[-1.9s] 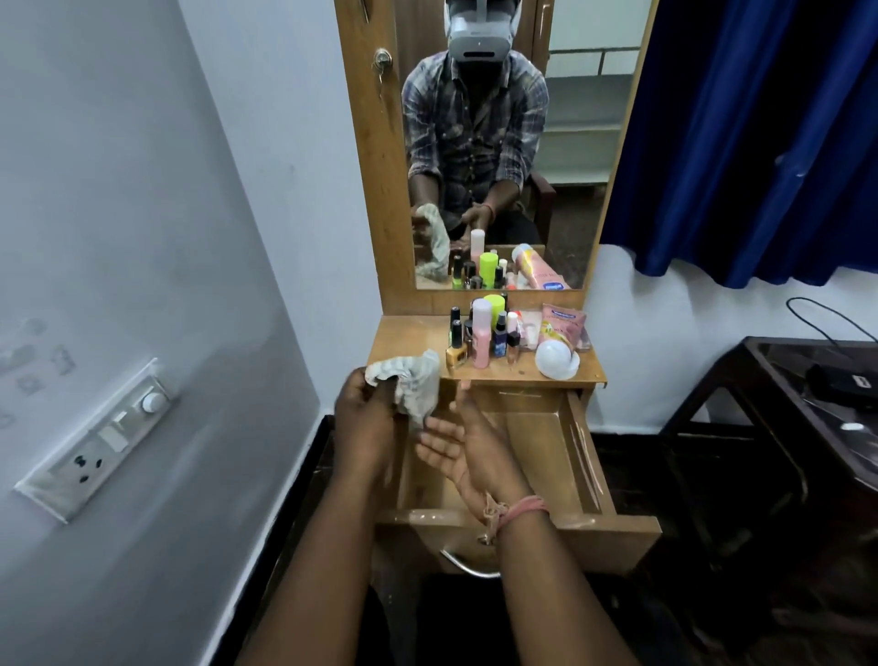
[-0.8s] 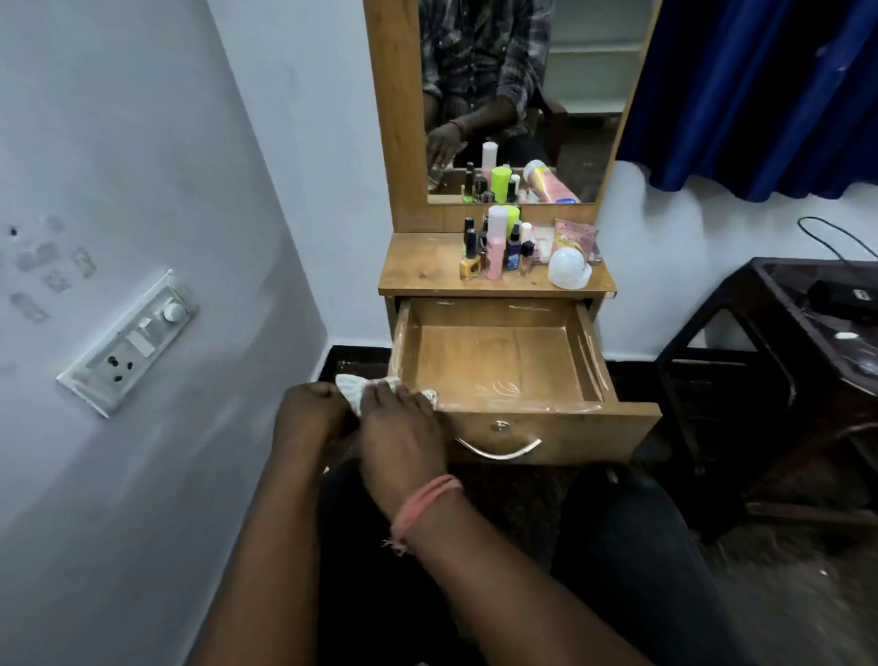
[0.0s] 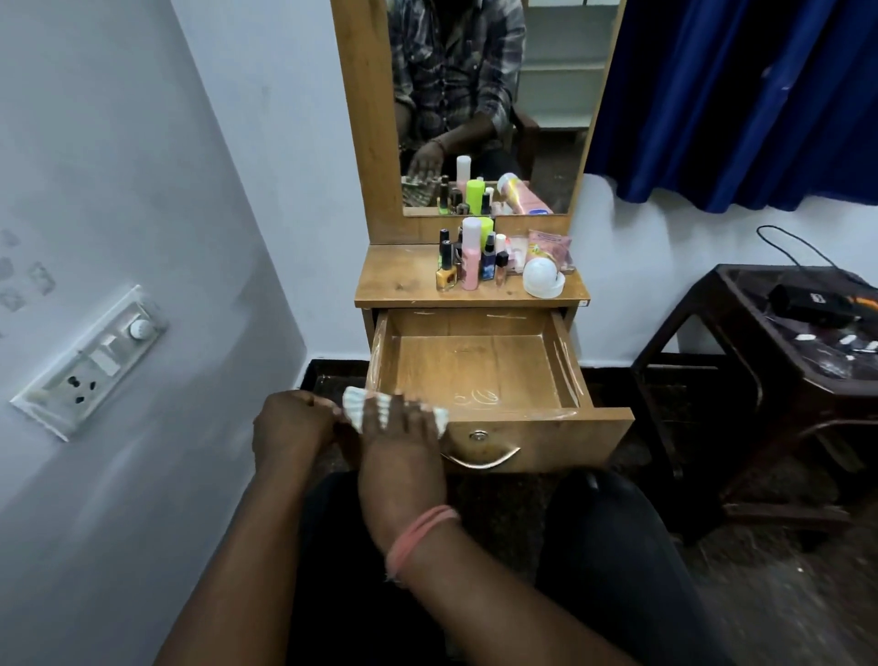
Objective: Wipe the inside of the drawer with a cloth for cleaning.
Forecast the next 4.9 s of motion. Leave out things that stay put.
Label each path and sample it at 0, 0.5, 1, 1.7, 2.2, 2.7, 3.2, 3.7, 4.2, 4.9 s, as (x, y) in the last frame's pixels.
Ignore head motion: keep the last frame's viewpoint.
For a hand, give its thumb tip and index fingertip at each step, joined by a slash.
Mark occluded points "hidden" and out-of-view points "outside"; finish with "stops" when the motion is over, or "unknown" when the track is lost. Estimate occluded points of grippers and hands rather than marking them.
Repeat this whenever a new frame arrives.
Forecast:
striped white cloth: (377, 408) (544, 410) (541, 412) (583, 411) (471, 413) (489, 407) (441, 367) (382, 396) (380, 351) (406, 377)
left hand: (338, 417)/(340, 415) (330, 411)/(340, 413) (407, 411)/(408, 407) (409, 421)/(401, 409) (414, 417)/(401, 406) (408, 416)/(402, 409) (338, 379)/(340, 384) (339, 378)/(338, 372) (341, 377)/(346, 371) (348, 386)/(350, 389)
right hand: (386, 440)/(380, 401) (554, 429)/(552, 406) (553, 434)/(548, 397) (587, 429)/(589, 407) (481, 435)/(489, 389) (478, 428)/(493, 406) (442, 344)/(420, 339) (384, 391)/(364, 394) (396, 361)/(362, 340) (406, 354)/(398, 346)

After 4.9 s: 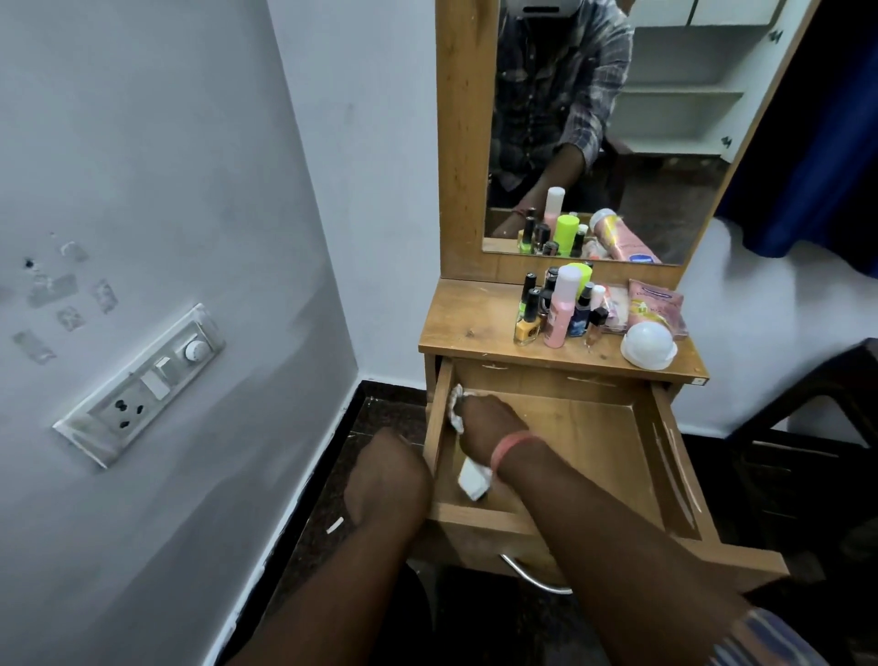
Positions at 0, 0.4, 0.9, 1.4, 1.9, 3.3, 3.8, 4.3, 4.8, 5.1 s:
striped white cloth: (466, 439) (488, 416) (465, 375) (555, 446) (606, 449) (549, 464) (526, 456) (460, 438) (464, 459) (462, 477)
left hand: (400, 448)/(402, 449) (405, 444)/(407, 443) (439, 431)/(455, 391) (436, 437)/(452, 401) (438, 446)/(454, 409) (439, 449)/(455, 415) (421, 435)/(435, 405) (435, 420)/(437, 429) (431, 423)/(437, 419) (441, 441)/(439, 425)
right hand: (469, 412)/(460, 399) (507, 397)/(503, 386) (477, 390)/(474, 369) (560, 419)/(547, 386) (613, 403)/(603, 376) (572, 499)/(541, 469) (526, 468)/(526, 462) (455, 408)/(454, 406) (478, 489)/(474, 500) (482, 502)/(460, 508)

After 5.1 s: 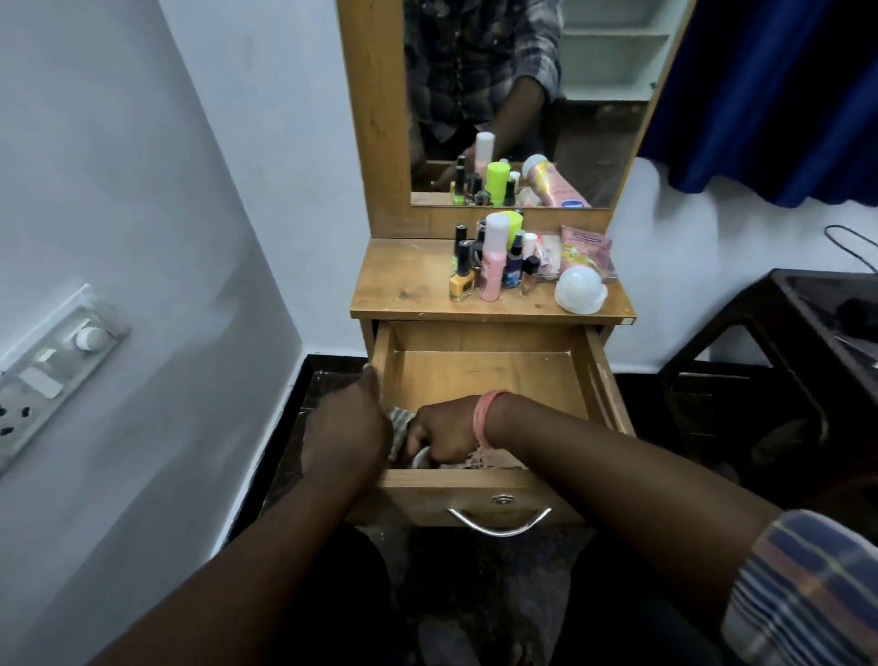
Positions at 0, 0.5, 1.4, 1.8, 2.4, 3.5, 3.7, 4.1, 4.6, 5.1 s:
striped white cloth: (406, 439) (574, 387) (492, 445) (576, 347) (553, 367) (593, 391) (599, 391) (644, 386) (616, 388) (608, 420)
pink tube with white cap: (583, 271) (583, 271) (583, 271) (580, 244) (597, 273) stops
left hand: (382, 406)/(379, 391) (412, 406)/(402, 418) (402, 404)/(399, 424) (415, 399)/(399, 423) (411, 400)/(398, 422) (409, 399)/(395, 429) stops
right hand: (428, 462)/(407, 470) (553, 438)/(554, 429) (498, 415)/(508, 417) (563, 301)/(573, 312) (557, 384)/(560, 371) (557, 436)/(557, 404) (560, 443)/(561, 427) (672, 377)/(653, 374) (622, 405)/(627, 389) (614, 423)/(623, 406)

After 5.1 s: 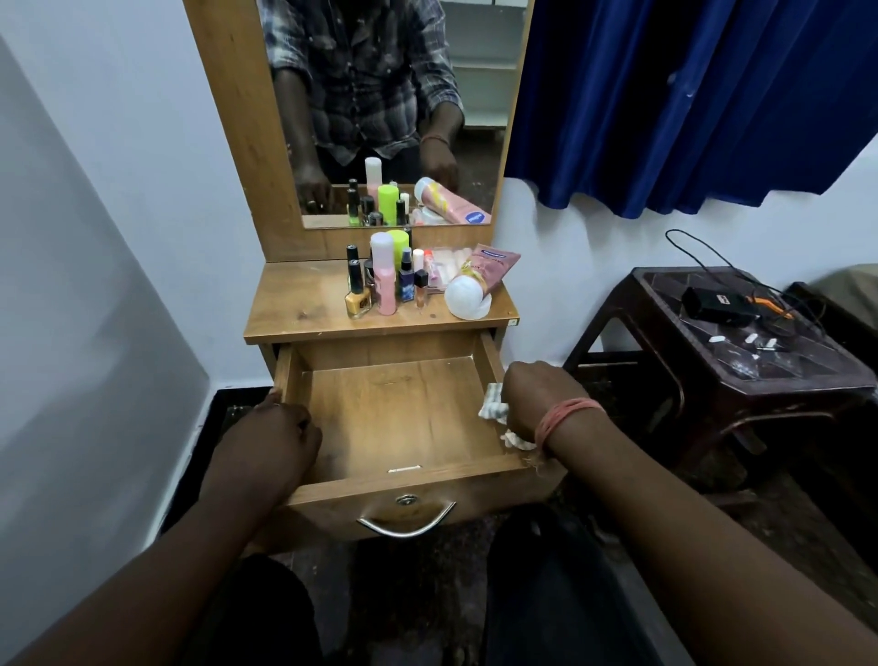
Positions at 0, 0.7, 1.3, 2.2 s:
striped white cloth: (499, 412) (430, 401) (472, 448) (396, 453)
left hand: (309, 422)/(301, 452) (311, 419)/(299, 450) (309, 423)/(301, 451) (286, 406)/(292, 430)
right hand: (503, 414)/(511, 398) (461, 397)/(445, 389) (466, 443)/(469, 435) (402, 447)/(390, 456)

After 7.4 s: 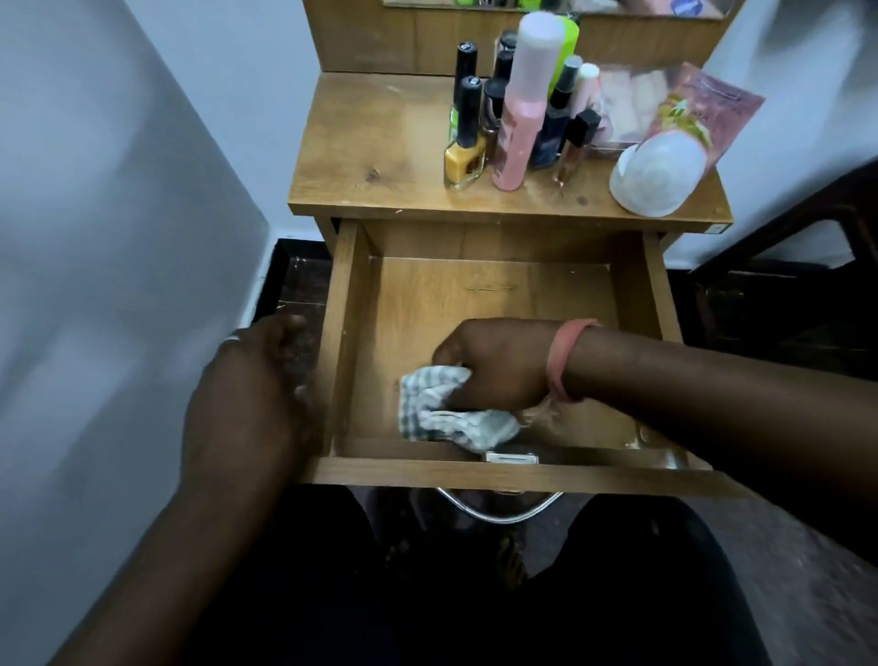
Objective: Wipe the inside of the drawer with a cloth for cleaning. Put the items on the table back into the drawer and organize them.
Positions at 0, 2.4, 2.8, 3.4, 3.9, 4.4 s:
striped white cloth: (450, 409) (341, 80) (337, 78) (348, 90) stops
left hand: (299, 388)/(313, 317) (328, 476)/(347, 458) (304, 334)/(323, 281) (340, 334)/(340, 291) (440, 155)/(428, 117) (476, 164)/(443, 92)
right hand: (442, 410)/(453, 404) (356, 103)/(351, 80) (361, 148)/(317, 55) (437, 272)/(404, 266) (550, 198)/(551, 187) (601, 156)/(664, 127)

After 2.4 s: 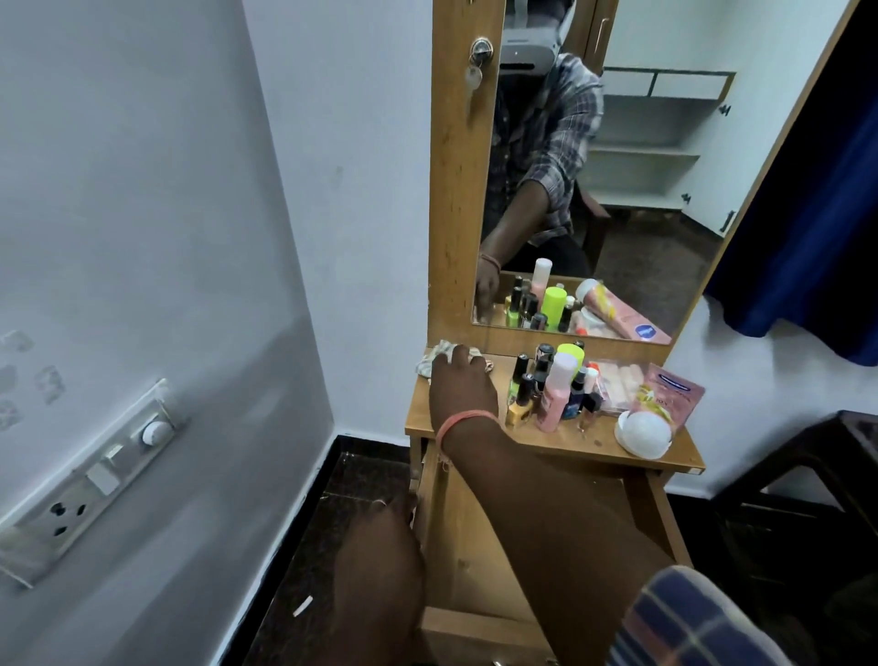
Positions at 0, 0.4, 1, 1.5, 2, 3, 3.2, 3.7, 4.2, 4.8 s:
yellow nail polish bottle: (520, 406) (520, 406) (520, 406) (520, 406) (520, 402) (496, 377) (483, 383) (451, 400) (455, 488) (487, 477)
green nail polish bottle: (516, 380) (516, 380) (516, 380) (516, 380) (516, 380) hidden hidden (490, 358) (496, 494) (514, 476)
left hand: outside/(403, 659) (410, 521)/(425, 482) (439, 523)/(440, 491) (510, 412)/(502, 390) (528, 415)/(508, 374) (499, 399)/(491, 373) (488, 405)/(481, 379) (464, 412)/(445, 397) (464, 508)/(458, 482) (482, 486)/(483, 471)
right hand: (457, 375)/(452, 360) (457, 399)/(438, 349) (511, 485)/(490, 479) (578, 444)/(578, 437) (606, 423)/(638, 414) (531, 364)/(528, 347) (532, 358)/(515, 355) (522, 334)/(504, 334) (512, 472)/(509, 452) (523, 474)/(519, 450)

